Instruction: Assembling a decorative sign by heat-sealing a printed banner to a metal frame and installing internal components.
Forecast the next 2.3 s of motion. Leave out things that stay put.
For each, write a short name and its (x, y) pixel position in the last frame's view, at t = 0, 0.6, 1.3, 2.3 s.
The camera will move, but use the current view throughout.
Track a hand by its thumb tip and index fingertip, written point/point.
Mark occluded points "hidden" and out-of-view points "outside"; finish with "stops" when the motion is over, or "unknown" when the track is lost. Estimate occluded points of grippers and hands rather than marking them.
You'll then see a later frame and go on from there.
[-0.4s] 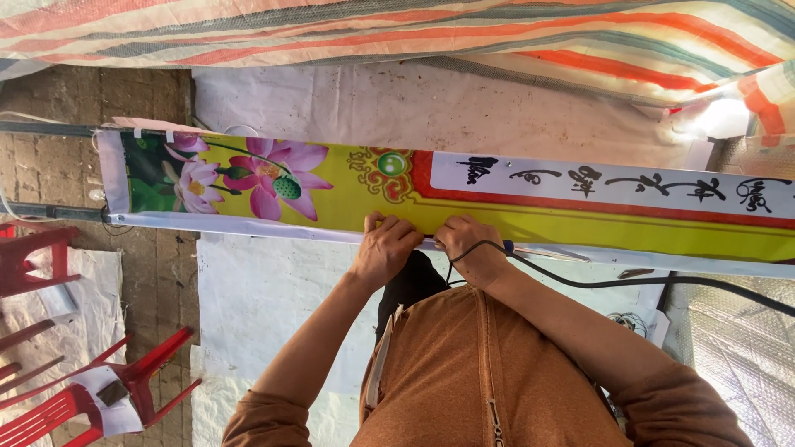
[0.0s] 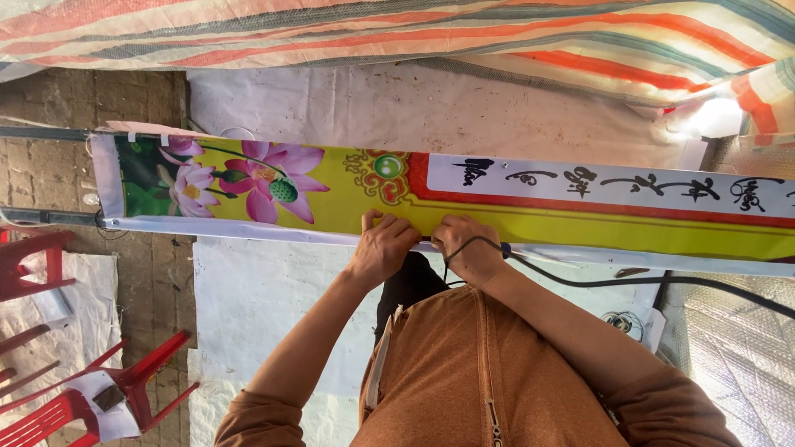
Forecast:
left hand: (414, 235)/(412, 240) (425, 234)/(418, 237) (406, 237)/(396, 233) (420, 256)/(433, 241)
right hand: (432, 242)/(441, 243) (432, 241)/(445, 242) (435, 231)/(455, 240) (456, 237)/(467, 241)

